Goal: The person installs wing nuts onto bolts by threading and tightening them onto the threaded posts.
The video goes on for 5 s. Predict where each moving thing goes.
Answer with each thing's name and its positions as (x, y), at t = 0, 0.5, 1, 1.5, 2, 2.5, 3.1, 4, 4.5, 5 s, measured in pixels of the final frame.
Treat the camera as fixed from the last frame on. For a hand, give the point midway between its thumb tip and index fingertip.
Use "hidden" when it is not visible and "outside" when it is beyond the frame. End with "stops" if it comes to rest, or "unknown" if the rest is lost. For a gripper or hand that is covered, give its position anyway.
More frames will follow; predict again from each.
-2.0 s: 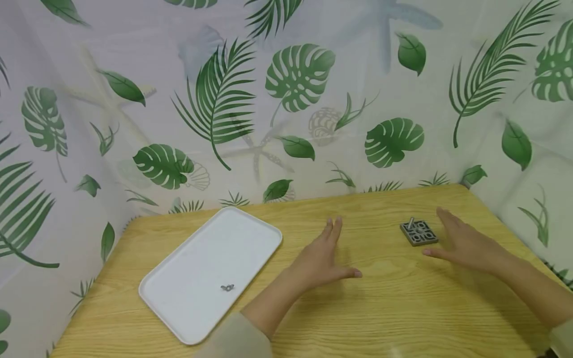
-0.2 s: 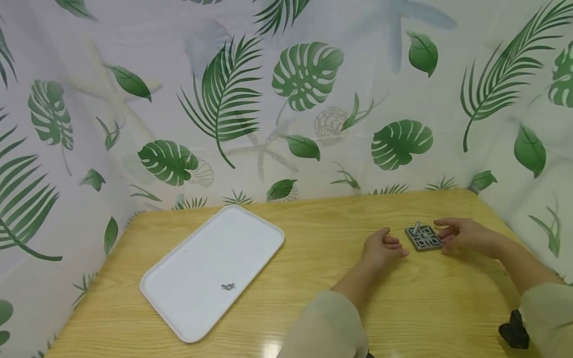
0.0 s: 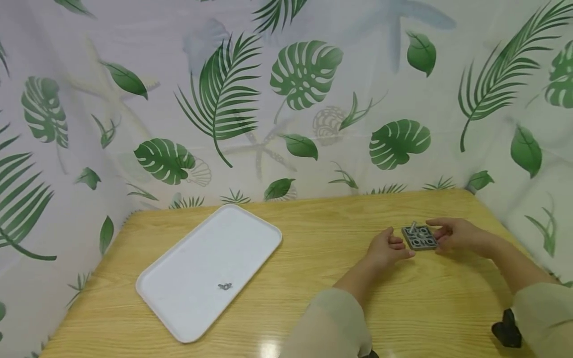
square gray metal plate with bolt: (419, 237) (418, 245) (419, 250) (410, 253) (395, 254) (380, 256) (362, 263) (343, 281) stops
left hand: (402, 233) (410, 240) (412, 246) (400, 247) (388, 250) (374, 251) (356, 258) (340, 274) (337, 276) (336, 278)
right hand: (426, 231) (426, 239) (427, 246) (419, 247) (406, 249) (392, 251) (375, 257) (359, 274) stops

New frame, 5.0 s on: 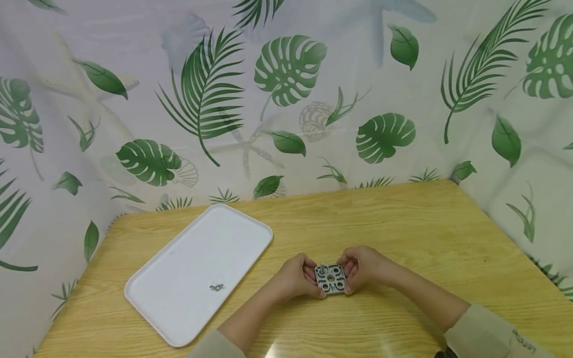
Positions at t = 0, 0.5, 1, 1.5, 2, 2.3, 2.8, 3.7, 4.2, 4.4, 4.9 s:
left hand: (327, 273) (327, 274) (326, 275) (326, 275) (326, 275) (326, 274) (315, 269) (263, 261) (236, 269) (230, 276) (231, 278)

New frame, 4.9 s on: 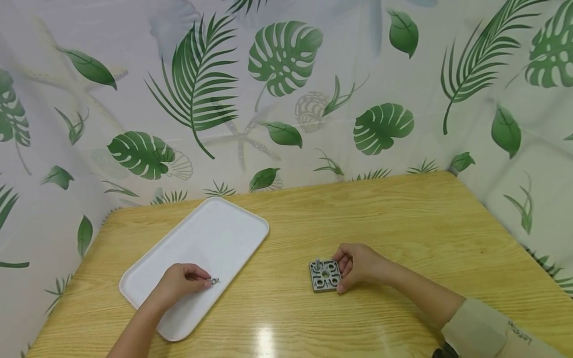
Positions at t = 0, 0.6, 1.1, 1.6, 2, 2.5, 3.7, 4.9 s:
small metal wing nut: (214, 281) (218, 270) (242, 260) (268, 253) (284, 250) (312, 255) (319, 258) (324, 270)
left hand: (227, 273) (230, 263) (252, 257) (277, 251) (292, 247) (315, 251) stops

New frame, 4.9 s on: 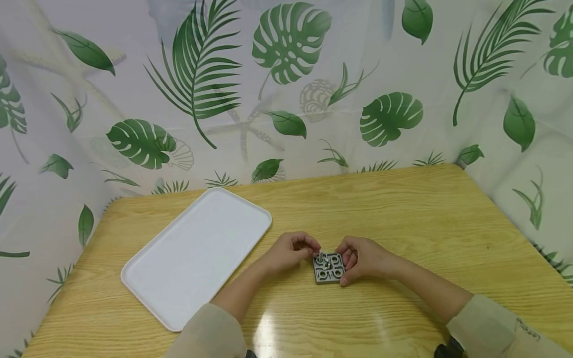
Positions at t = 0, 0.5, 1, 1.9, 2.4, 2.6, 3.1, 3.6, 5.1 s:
small metal wing nut: (328, 264) (328, 264) hidden hidden (321, 267) (319, 268) (319, 268) (319, 248) (324, 249)
left hand: (322, 244) (323, 256) (335, 258) (330, 264) (329, 265) (326, 260) (324, 262) (324, 244) (330, 243)

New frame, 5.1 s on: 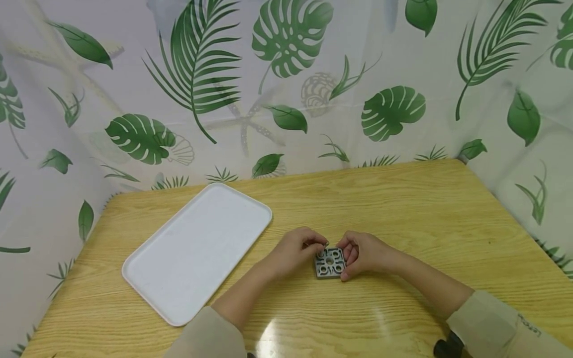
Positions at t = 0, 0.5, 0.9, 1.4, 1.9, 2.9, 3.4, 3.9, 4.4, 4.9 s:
left hand: (331, 239) (328, 226) (332, 240) stops

